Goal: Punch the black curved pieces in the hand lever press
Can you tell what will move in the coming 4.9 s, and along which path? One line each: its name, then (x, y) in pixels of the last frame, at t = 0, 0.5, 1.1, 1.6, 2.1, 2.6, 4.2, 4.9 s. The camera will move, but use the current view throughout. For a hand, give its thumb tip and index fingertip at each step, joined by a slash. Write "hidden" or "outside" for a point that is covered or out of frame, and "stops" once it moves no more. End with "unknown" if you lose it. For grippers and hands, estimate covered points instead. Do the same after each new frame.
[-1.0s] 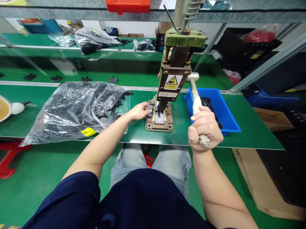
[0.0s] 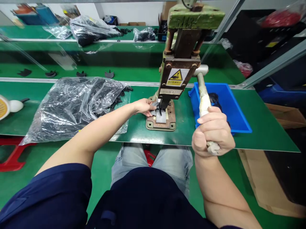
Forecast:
tape-wrapped press lever: (206, 105) outside (295, 46) stops
black curved piece: (160, 110) (157, 108) (153, 125) (151, 124) (155, 123) (156, 131) (126, 69) (126, 69)
black curved piece: (153, 108) (152, 111) (149, 118) (149, 119) (152, 123) (157, 119) hidden hidden
left hand: (159, 109)/(154, 109) (156, 107)/(152, 109) (155, 119)/(146, 120) (157, 118)/(148, 120) (156, 119)/(148, 124) (158, 122)/(150, 117) (130, 128)/(130, 127) (132, 121)/(132, 121)

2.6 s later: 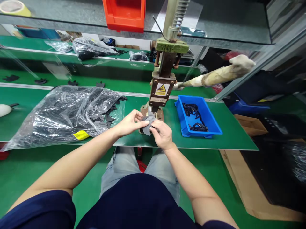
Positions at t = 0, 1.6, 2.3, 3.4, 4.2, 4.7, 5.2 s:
tape-wrapped press lever: (216, 77) (216, 77) (216, 77) (216, 77) (193, 100) (183, 110) (182, 108)
black curved piece: (148, 128) (127, 81) stops
thin black strip: hidden hidden (193, 121) (156, 131) (152, 114) (151, 114) hidden
left hand: (149, 123)/(143, 120) (124, 132)/(124, 131) (127, 124)/(126, 125) (157, 135)/(154, 132) (149, 116)/(150, 117) (150, 116)/(151, 117) (104, 118)/(111, 114)
right hand: (151, 128)/(149, 126) (184, 118)/(184, 116) (194, 113)/(194, 117) (156, 129)/(157, 132) unknown

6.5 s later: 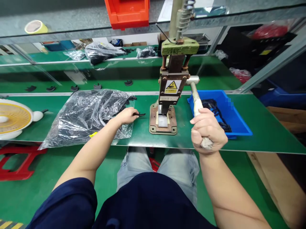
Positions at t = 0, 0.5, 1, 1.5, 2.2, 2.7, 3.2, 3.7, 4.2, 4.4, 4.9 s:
black curved piece: (140, 114) (148, 116) (158, 114) (160, 114) stops
black curved piece: hidden hidden hidden hidden hidden hidden (128, 114) (128, 114) (150, 113) (158, 116) (156, 112)
left hand: (138, 117)/(139, 116) (148, 118)/(146, 118) (162, 114)/(158, 114) (164, 113)/(161, 112) (149, 110)/(149, 112) (124, 111)/(123, 111) (128, 116)/(127, 112) (127, 119)/(128, 114) (152, 109)/(149, 113) (161, 110)/(158, 115) (159, 113)/(155, 113)

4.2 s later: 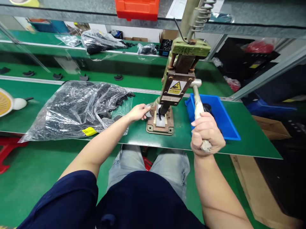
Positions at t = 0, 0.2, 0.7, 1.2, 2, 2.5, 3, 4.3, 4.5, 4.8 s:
tape-wrapped press lever: (199, 111) (199, 111) (199, 111) (200, 111) (199, 110) (200, 111) (247, 75) (249, 76) stops
black curved piece: (160, 115) (160, 115) (160, 115) (160, 115) (160, 115) (160, 115) (156, 114) (157, 134) (158, 134) (146, 124)
black curved piece: (148, 111) (156, 116) (154, 111) (155, 112) (155, 113) (155, 114) (150, 114) (157, 129) (159, 129) (145, 120)
left hand: (151, 107)/(147, 112) (160, 110)/(157, 115) (157, 112)/(154, 113) (158, 113)/(155, 112) (159, 114)/(155, 113) (160, 113)/(155, 114) (154, 113)/(148, 115) (158, 127)/(151, 131) (161, 129)/(155, 129) (153, 120)/(145, 121)
right hand: (192, 132)/(195, 139) (193, 131)/(196, 139) (193, 132)/(196, 139) (193, 133)/(196, 139) (193, 133)/(195, 139) (196, 131)/(198, 138) (227, 101)/(256, 74) (160, 136)/(160, 134) (159, 136)/(159, 134) (181, 137)/(184, 128)

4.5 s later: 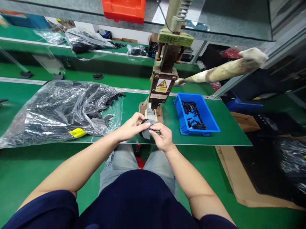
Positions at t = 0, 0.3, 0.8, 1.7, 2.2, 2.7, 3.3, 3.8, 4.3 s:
black curved piece: (148, 129) (137, 120) (137, 81) (127, 83) stops
black curved piece: (149, 125) (136, 118) (137, 80) hidden hidden hidden hidden hidden hidden
left hand: (151, 124)/(146, 124) (143, 117)/(136, 118) (136, 79)/(135, 82) (117, 128)/(118, 124) unknown
right hand: (149, 131)/(149, 129) (170, 131)/(172, 122) (190, 129)/(192, 126) (167, 132)/(169, 125) stops

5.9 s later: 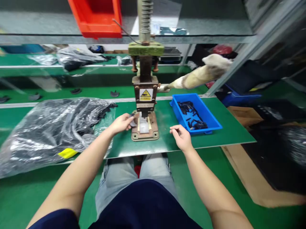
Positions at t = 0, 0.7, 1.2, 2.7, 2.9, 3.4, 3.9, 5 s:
tape-wrapped press lever: (197, 78) (197, 78) (197, 78) (171, 114) stops
black curved piece: (133, 121) (121, 127) (121, 127) hidden hidden (123, 125) (133, 120) (139, 120)
thin black strip: hidden hidden (150, 138) (142, 120) hidden hidden hidden hidden
left hand: (135, 118)/(130, 122) (120, 130)/(117, 126) (142, 144)/(142, 135) (139, 122)/(142, 122) (125, 118)/(128, 115) (123, 128)/(120, 125) (136, 117)/(132, 120) (140, 120)/(136, 122)
right hand: (173, 130)/(171, 130) (185, 117)/(188, 115) (159, 142)/(157, 133) (165, 139)/(172, 144) (164, 141)/(167, 144) (165, 140)/(168, 144) (164, 141)/(168, 145) (164, 140)/(168, 142)

